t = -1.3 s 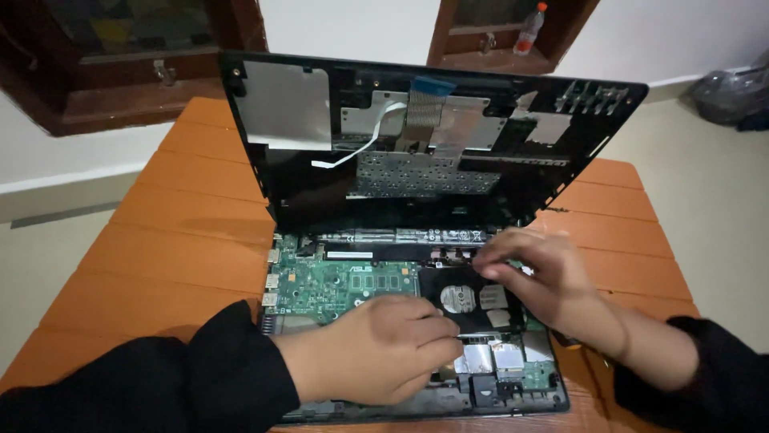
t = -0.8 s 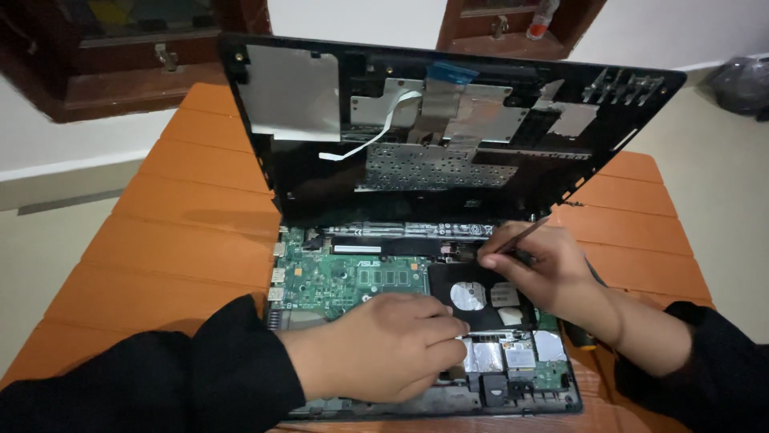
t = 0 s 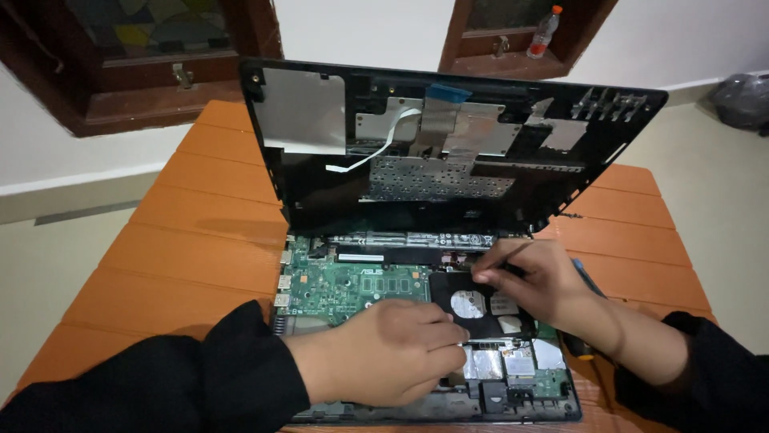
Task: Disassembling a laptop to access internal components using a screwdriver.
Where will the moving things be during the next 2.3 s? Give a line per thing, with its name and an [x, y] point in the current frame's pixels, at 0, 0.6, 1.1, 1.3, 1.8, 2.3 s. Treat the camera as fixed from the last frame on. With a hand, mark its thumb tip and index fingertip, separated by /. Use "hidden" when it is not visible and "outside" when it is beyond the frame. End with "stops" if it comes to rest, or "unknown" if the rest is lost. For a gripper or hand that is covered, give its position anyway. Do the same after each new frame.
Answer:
thin dark metal tweezers: [510, 255] [506, 261] [526, 261] [514, 266] [507, 264] [498, 271]
left hand: [446, 363]/[448, 357] [444, 363]/[451, 355] [444, 364]/[450, 356] [446, 366]/[452, 358] [430, 343]/[443, 322] [33, 19]/outside

